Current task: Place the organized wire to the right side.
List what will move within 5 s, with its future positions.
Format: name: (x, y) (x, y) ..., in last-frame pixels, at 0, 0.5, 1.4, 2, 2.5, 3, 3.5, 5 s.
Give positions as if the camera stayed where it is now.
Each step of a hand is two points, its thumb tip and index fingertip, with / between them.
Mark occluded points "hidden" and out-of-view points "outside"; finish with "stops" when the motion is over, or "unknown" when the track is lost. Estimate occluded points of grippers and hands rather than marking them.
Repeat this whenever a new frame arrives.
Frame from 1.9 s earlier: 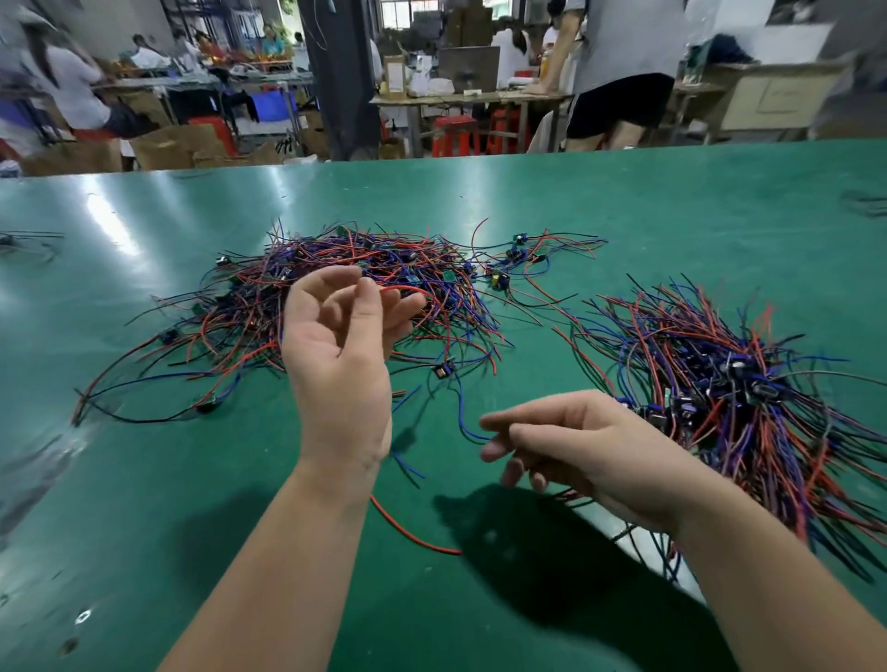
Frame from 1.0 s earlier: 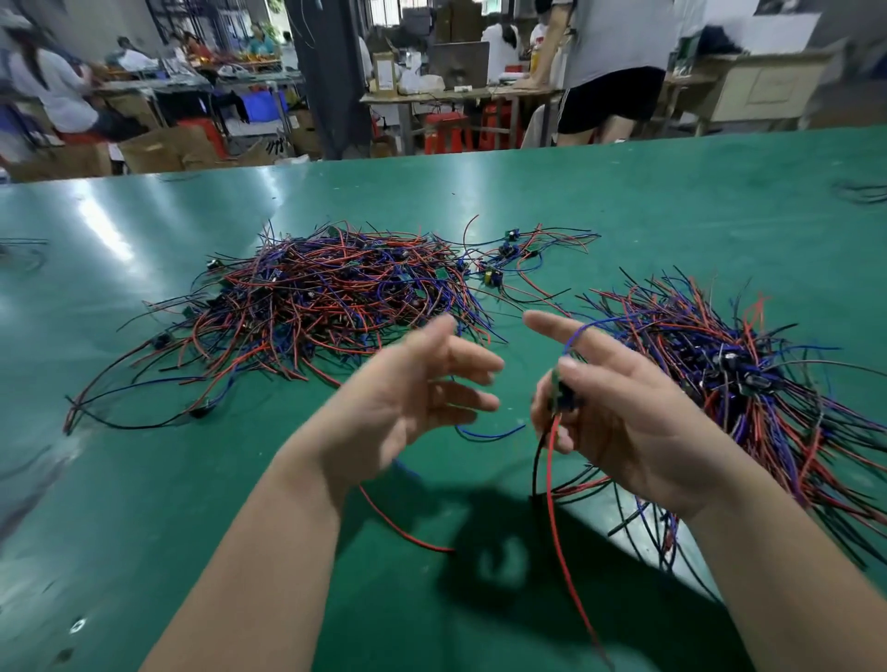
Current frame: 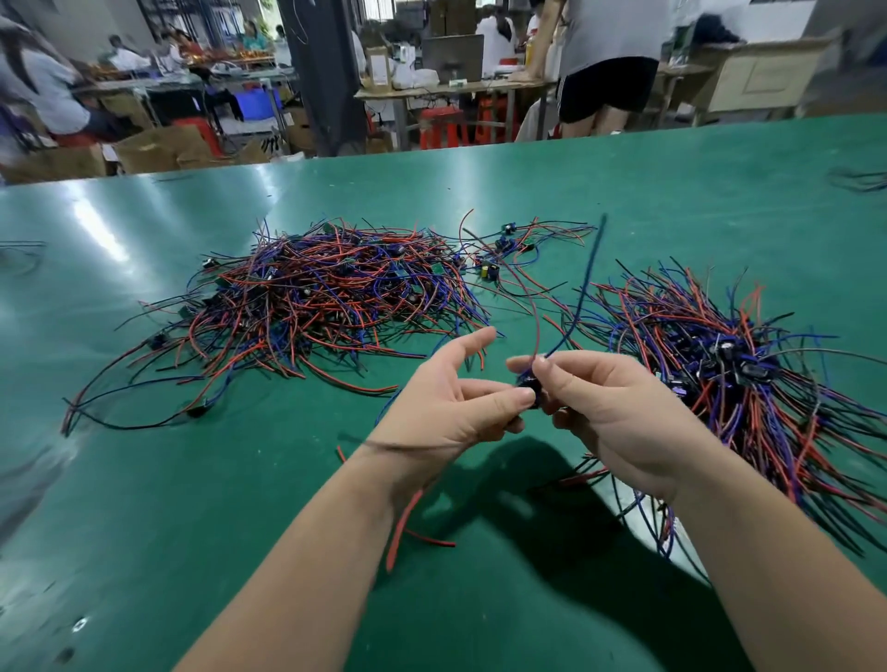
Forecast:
small module with red, blue and black wires: (529, 389) (561, 472) (504, 363) (552, 382) (547, 477) (516, 421) hidden hidden
left hand: (532, 398)/(502, 330) (558, 494)/(584, 463) (528, 400)/(511, 367) (515, 403)/(552, 370) (564, 469)/(565, 467) (522, 398)/(523, 406) (327, 350)/(282, 319) (295, 308)/(301, 286)
right hand: (534, 369)/(505, 377) (597, 338)/(600, 334) (573, 364)/(571, 355) (558, 351)/(544, 350) (601, 328)/(610, 331) (531, 390)/(528, 352) (606, 363)/(637, 314) (574, 364)/(565, 330)

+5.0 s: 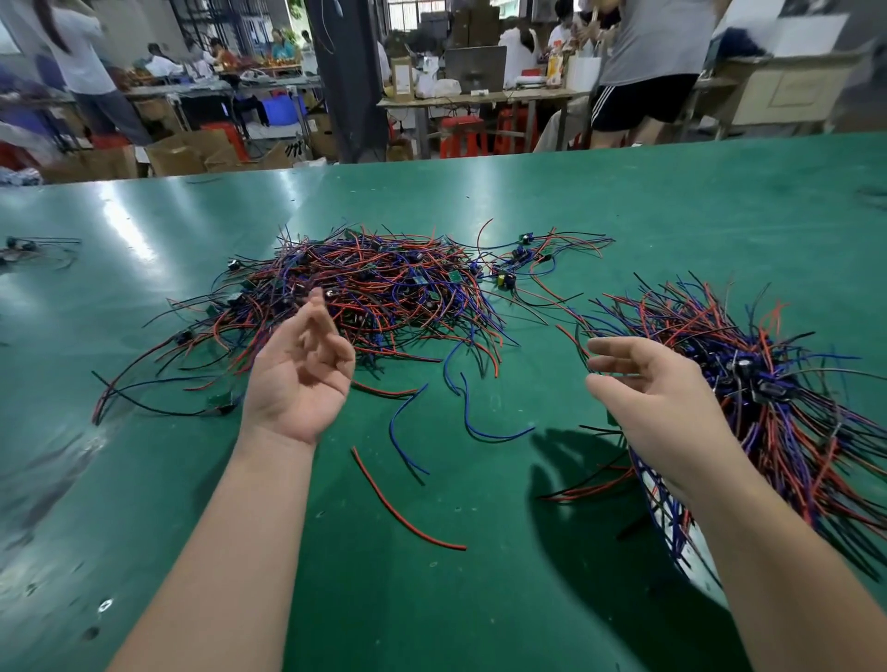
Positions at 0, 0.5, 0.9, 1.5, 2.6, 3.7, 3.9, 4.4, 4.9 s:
small module with red, blue and black wires: hidden (518, 424) (539, 361) (602, 305) (549, 375) (555, 406) (557, 426) (579, 520) (535, 360)
small module with red, blue and black wires: hidden (461, 394) (484, 368) hidden hidden (420, 394) stops
left hand: (320, 311)/(324, 290) (518, 521)/(552, 488) (514, 474)/(544, 427) (421, 332)/(440, 356) (555, 382)/(548, 351) (568, 405)/(571, 400) (571, 426)/(571, 424) (585, 527)/(611, 508) (537, 378)/(510, 358)
right hand: (588, 375)/(580, 341) (532, 396)/(498, 402) (546, 391)/(538, 369) (588, 349)/(594, 331) (567, 356)/(543, 358) (562, 383)/(551, 377) (580, 363)/(575, 373) (648, 327)/(657, 325) (565, 383)/(563, 368)

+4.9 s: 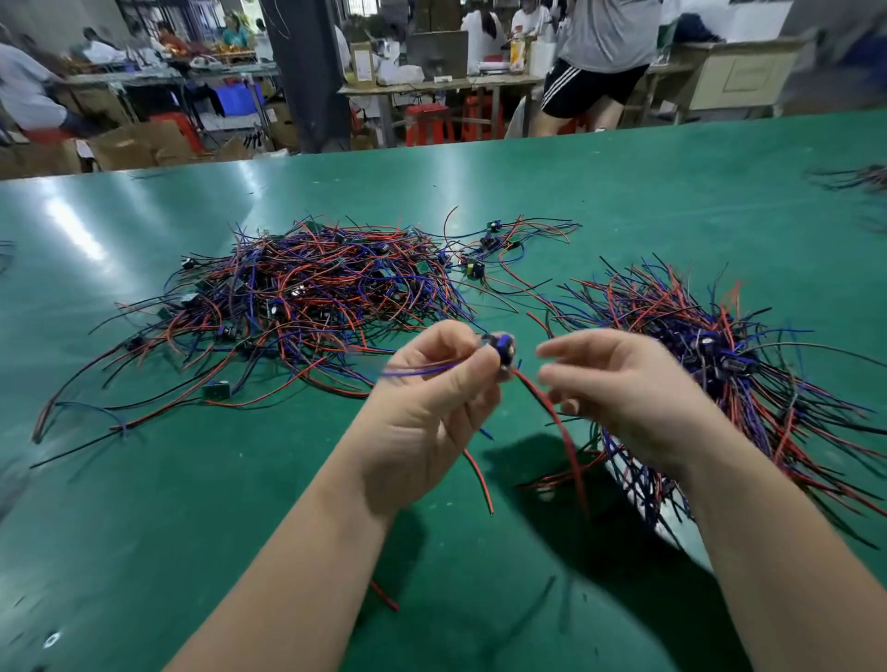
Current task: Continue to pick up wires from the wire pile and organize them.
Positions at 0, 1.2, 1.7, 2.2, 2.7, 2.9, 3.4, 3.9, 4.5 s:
small module with red, blue and black wires: (500, 349) (506, 390) (470, 374) (433, 353) (462, 353) (492, 364) (511, 260) hidden hidden
loose red wire: hidden (583, 631) (581, 657) (556, 648) (516, 310) (497, 350) hidden hidden hidden
left hand: (503, 368)/(474, 348) (504, 378)/(494, 367) (466, 365)/(457, 360) (429, 345)/(426, 344) (456, 350)/(442, 339) (484, 368)/(474, 350) (467, 355)/(458, 372) (327, 373)/(334, 327) (309, 340)/(315, 343)
right hand: (535, 371)/(533, 356) (535, 356)/(525, 387) (564, 617)/(545, 589) (559, 622)/(541, 596) (541, 358)/(544, 350) (509, 382)/(501, 373) (511, 288)/(512, 275) (474, 296)/(463, 280) (468, 417)/(458, 402)

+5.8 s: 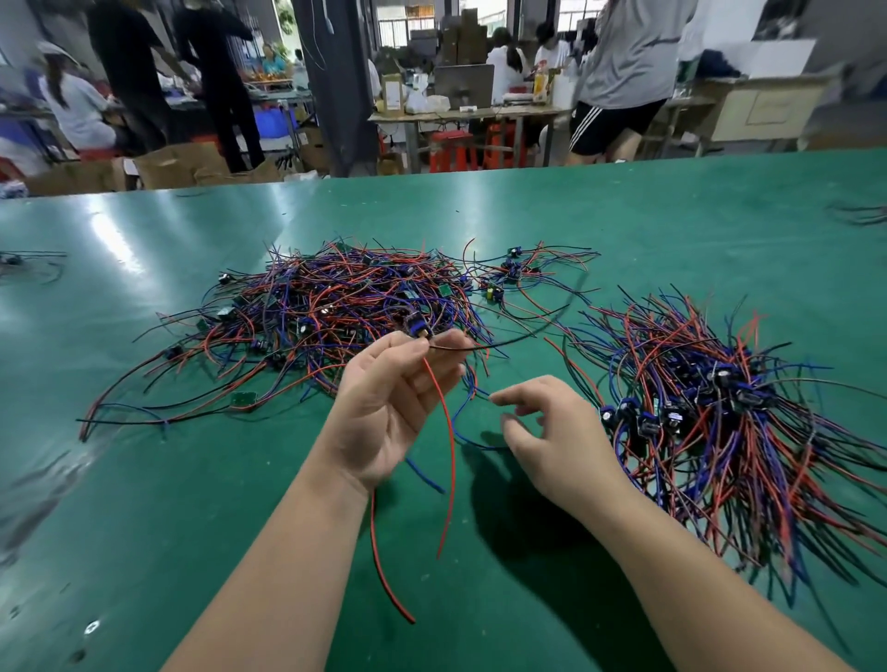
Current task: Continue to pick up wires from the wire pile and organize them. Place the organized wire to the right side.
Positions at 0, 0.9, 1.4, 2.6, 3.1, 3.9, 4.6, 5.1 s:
small module with red, blue and black wires: (416, 327) (524, 421) (543, 463) (543, 411) (557, 506) (530, 431) (533, 385) (541, 415)
left hand: (438, 346)/(417, 349) (532, 417)/(532, 428) (565, 448)/(551, 453) (536, 405)/(546, 417) (577, 504)/(561, 493) (542, 451)/(526, 422) (563, 408)/(524, 390) (557, 425)/(545, 407)
right hand: (503, 416)/(487, 401) (527, 388)/(521, 396) (662, 337)/(649, 336) (544, 373)/(509, 389) (582, 353)/(590, 358) (600, 347)/(604, 347) (550, 370)/(547, 370) (539, 389)/(541, 397)

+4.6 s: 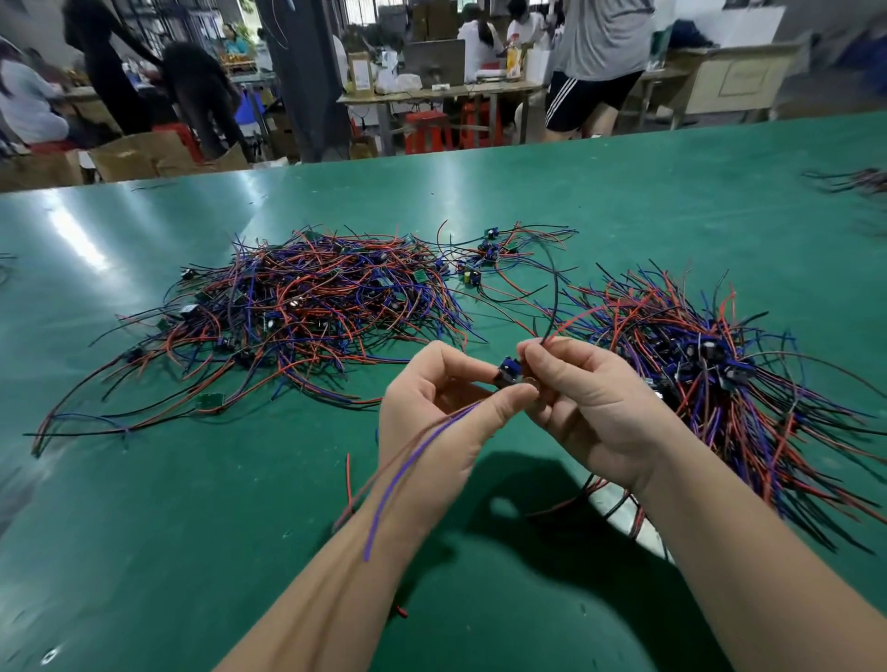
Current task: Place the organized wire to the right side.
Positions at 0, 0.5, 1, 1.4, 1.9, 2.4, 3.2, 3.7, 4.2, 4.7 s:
small module with red, blue and black wires: (509, 371) (519, 402) (491, 451) (507, 384) hidden hidden hidden hidden hidden hidden
small module with red, blue and black wires: (209, 400) (209, 400) (209, 400) (209, 400) (284, 406) (379, 414) (468, 406) (538, 340) (480, 370) (479, 378)
left hand: (540, 394)/(499, 378) (536, 411)/(524, 393) (511, 443)/(497, 429) (475, 365)/(491, 388) (276, 395)/(276, 388) (370, 314)/(379, 309) (440, 344)/(445, 339) (435, 504)/(537, 422) (481, 367)/(497, 376) (477, 360)/(518, 377)
right hand: (526, 355)/(523, 355) (516, 375)/(519, 383) (634, 302)/(648, 301) (500, 403)/(491, 366) (568, 366)/(568, 318) (517, 384)/(492, 374) (502, 380)/(469, 360) (552, 337)/(557, 325) (494, 386)/(487, 361) (509, 354)/(471, 364)

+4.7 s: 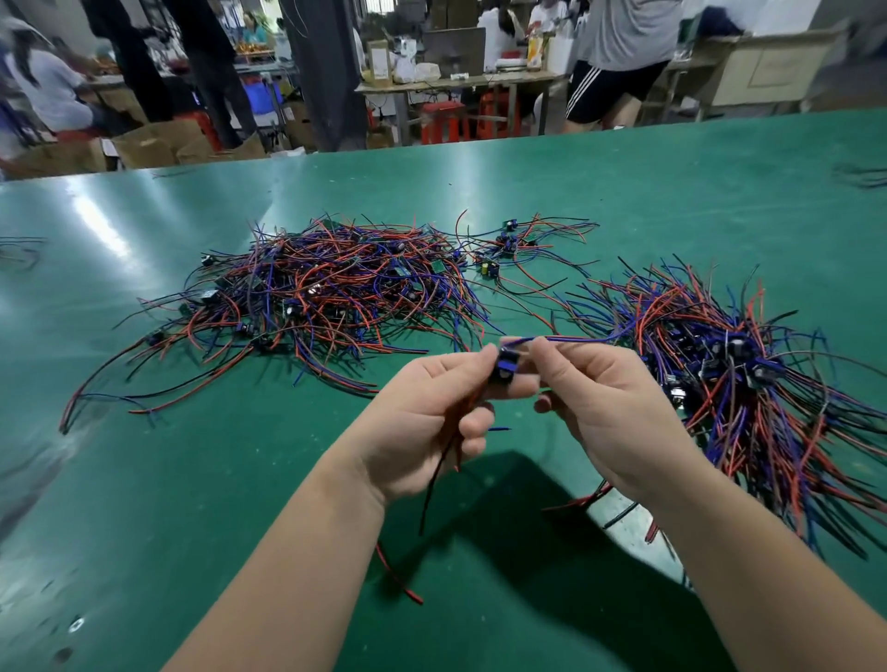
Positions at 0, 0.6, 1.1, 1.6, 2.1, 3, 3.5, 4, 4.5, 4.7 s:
small module with red, blue and black wires: (504, 366) (548, 442) (538, 453) (451, 325) (525, 361) (558, 477) (533, 460) (512, 389) (524, 378) (536, 360)
left hand: (499, 350)/(540, 368) (546, 439)/(570, 458) (553, 474)/(587, 468) (444, 330)/(470, 299) (551, 393)/(516, 360) (562, 497)/(550, 483) (535, 468)/(531, 455) (517, 388)/(529, 392) (522, 383)/(534, 374) (505, 361)/(516, 362)
right hand: (532, 344)/(492, 354) (599, 315)/(598, 313) (637, 290)/(650, 310) (527, 370)/(518, 377) (552, 338)/(533, 334) (578, 333)/(591, 321) (732, 285)/(734, 277) (504, 408)/(507, 361) (509, 401)/(501, 333) (527, 384)/(521, 315)

